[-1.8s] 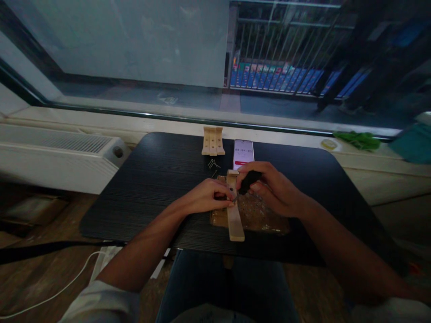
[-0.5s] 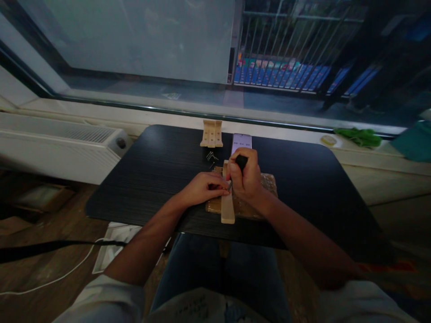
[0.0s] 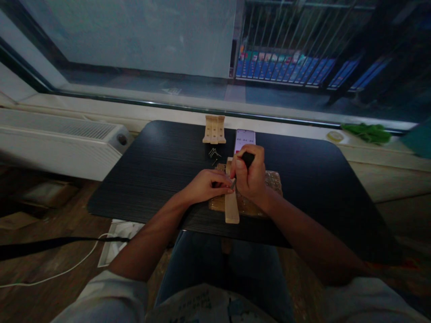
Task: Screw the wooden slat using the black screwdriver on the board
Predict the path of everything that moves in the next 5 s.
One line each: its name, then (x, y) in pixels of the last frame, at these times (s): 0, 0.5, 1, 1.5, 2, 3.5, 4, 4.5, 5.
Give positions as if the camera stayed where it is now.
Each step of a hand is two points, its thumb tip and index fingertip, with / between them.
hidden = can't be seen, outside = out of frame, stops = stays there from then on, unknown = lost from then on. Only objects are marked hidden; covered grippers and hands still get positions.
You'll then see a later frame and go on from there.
black screwdriver: (246, 161) (246, 163) (241, 168) (241, 167) (243, 163) (239, 165) (240, 164) (241, 162) (239, 168)
right hand: (234, 161)/(236, 152) (235, 165)/(237, 155) (244, 168)/(228, 150) (239, 171)/(235, 157) (233, 170)/(239, 154) (239, 169)/(230, 155) (235, 170)/(232, 153) (231, 171)/(234, 151) (242, 170)/(227, 152)

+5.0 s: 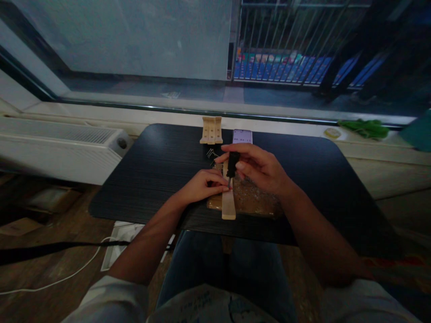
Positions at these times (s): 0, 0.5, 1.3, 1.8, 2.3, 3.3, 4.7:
right hand: (236, 167)/(220, 150) (230, 167)/(223, 151) (226, 170)/(226, 149) (235, 168)/(223, 147) (228, 170)/(224, 153) (238, 168)/(225, 153) (237, 166)/(223, 156)

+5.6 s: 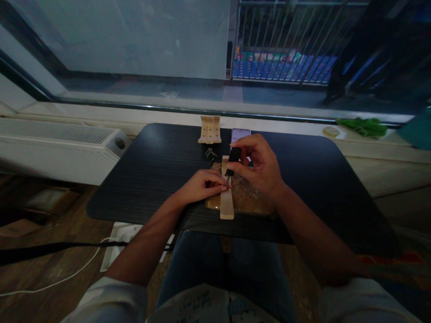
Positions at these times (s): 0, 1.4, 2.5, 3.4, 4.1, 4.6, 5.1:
black screwdriver: (234, 159) (230, 163) (233, 161) (231, 164) (227, 166) (230, 165) (231, 165)
right hand: (225, 165)/(230, 149) (223, 172)/(220, 152) (225, 170)/(228, 152) (227, 168)/(222, 154) (229, 169)/(216, 148) (223, 172)/(223, 156) (234, 165)/(220, 152)

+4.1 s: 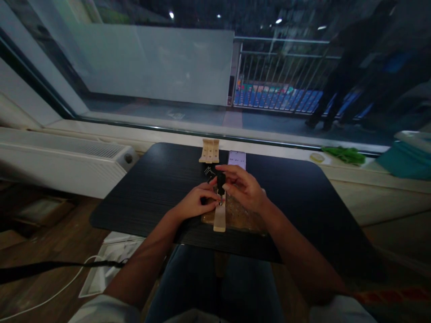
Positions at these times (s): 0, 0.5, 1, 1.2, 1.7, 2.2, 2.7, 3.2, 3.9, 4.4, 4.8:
right hand: (222, 186)/(213, 170) (218, 189)/(219, 176) (226, 184)/(216, 173) (225, 183)/(217, 172) (222, 185)/(219, 171) (221, 185)/(222, 171) (229, 179)/(217, 171) (226, 180)/(218, 172) (222, 182)/(225, 172) (225, 183)/(219, 175) (224, 188)/(217, 172)

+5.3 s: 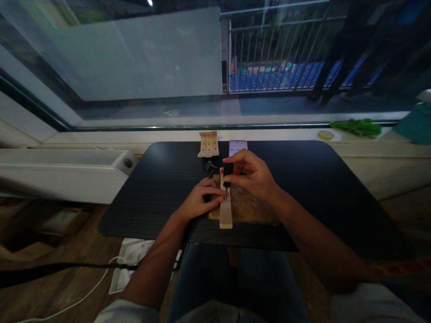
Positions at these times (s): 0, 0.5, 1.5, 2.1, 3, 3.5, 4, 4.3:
right hand: (222, 180)/(222, 164) (222, 182)/(225, 165) (229, 175)/(215, 161) (225, 178)/(217, 165) (220, 180)/(223, 166) (230, 175)/(215, 170) (225, 181)/(217, 168) (223, 182)/(218, 169)

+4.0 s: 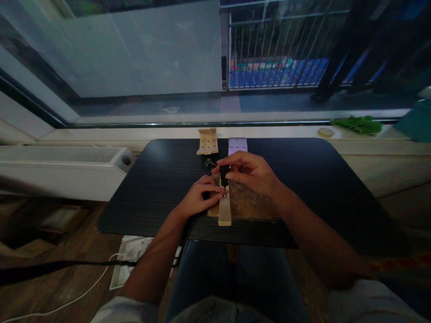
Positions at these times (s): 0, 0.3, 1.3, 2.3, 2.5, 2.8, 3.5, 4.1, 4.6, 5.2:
right hand: (224, 178)/(216, 165) (222, 179)/(217, 166) (219, 180)/(219, 168) (224, 174)/(214, 162) (223, 174)/(217, 162) (221, 176)/(220, 163) (219, 176)/(222, 163) (230, 175)/(225, 163) (229, 176)/(225, 162) (222, 178)/(216, 164)

